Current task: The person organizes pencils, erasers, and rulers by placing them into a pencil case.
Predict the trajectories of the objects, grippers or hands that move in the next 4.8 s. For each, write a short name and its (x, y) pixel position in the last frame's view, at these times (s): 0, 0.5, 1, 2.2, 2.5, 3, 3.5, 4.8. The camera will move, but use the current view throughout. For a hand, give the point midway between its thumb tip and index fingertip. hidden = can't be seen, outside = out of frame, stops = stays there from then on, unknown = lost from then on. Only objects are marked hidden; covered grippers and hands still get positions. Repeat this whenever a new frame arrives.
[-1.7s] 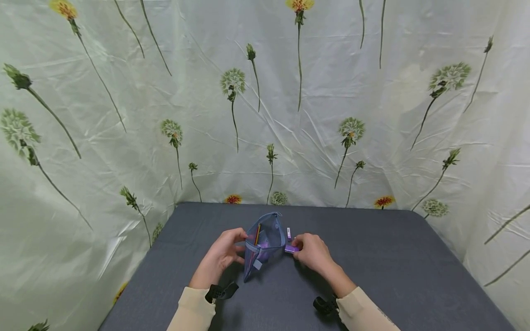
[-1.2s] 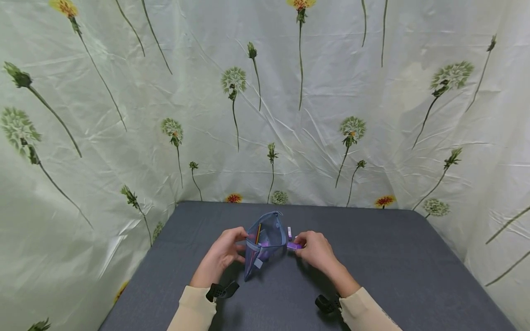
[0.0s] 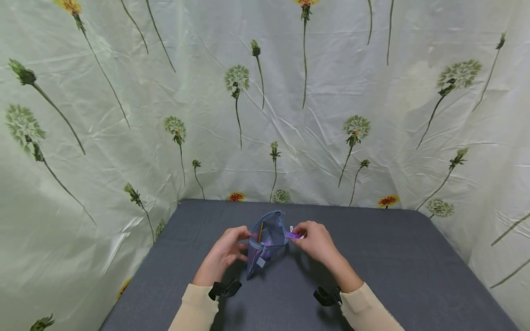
bright purple eraser: (292, 235) (288, 231) (284, 228) (270, 237) (269, 238) (268, 242) hidden hidden
right hand: (291, 239) (287, 236) (282, 233) (268, 240) (268, 240) (266, 240) (271, 237) (301, 229)

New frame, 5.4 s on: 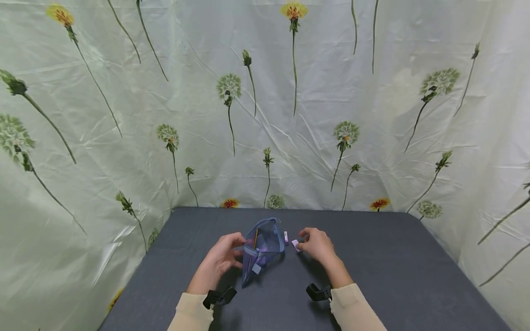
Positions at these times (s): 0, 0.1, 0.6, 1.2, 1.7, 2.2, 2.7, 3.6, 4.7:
light pink eraser: (296, 246) (296, 246) (296, 245) (297, 245) (298, 245) (300, 244) (303, 241) (301, 236) (287, 234)

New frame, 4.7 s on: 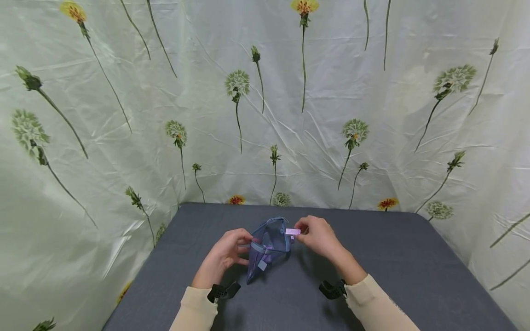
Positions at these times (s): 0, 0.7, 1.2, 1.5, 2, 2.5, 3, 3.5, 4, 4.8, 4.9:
light pink eraser: (293, 232) (281, 232) (275, 233) (272, 233) (270, 243) stops
right hand: (294, 236) (283, 235) (276, 236) (273, 236) (280, 229) (287, 225) (294, 227) (291, 234) (292, 240) (296, 239) (296, 238)

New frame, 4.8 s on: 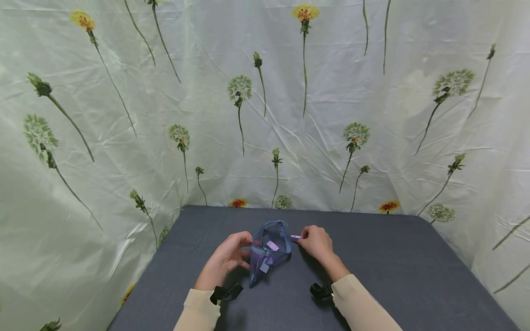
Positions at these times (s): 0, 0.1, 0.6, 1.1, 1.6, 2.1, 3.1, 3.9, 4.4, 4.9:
lilac eraser with a white label: (296, 238) (297, 239) (298, 240) (301, 240) (303, 239) (301, 236) (290, 234) (277, 234) (269, 247) hidden
right hand: (298, 241) (298, 241) (300, 241) (302, 241) (304, 239) (303, 237) (292, 233) (277, 234) (278, 235) (288, 233)

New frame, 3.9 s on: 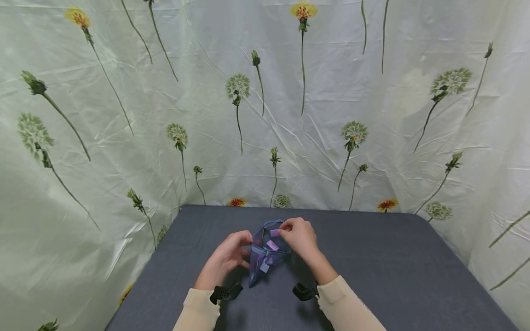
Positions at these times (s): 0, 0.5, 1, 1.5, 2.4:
lilac eraser with a white label: (276, 233) (267, 247) hidden hidden hidden
left hand: (247, 242) (248, 243) (251, 243) (260, 248) (275, 269)
right hand: (276, 233) (277, 234) (286, 232) (298, 234) (305, 239)

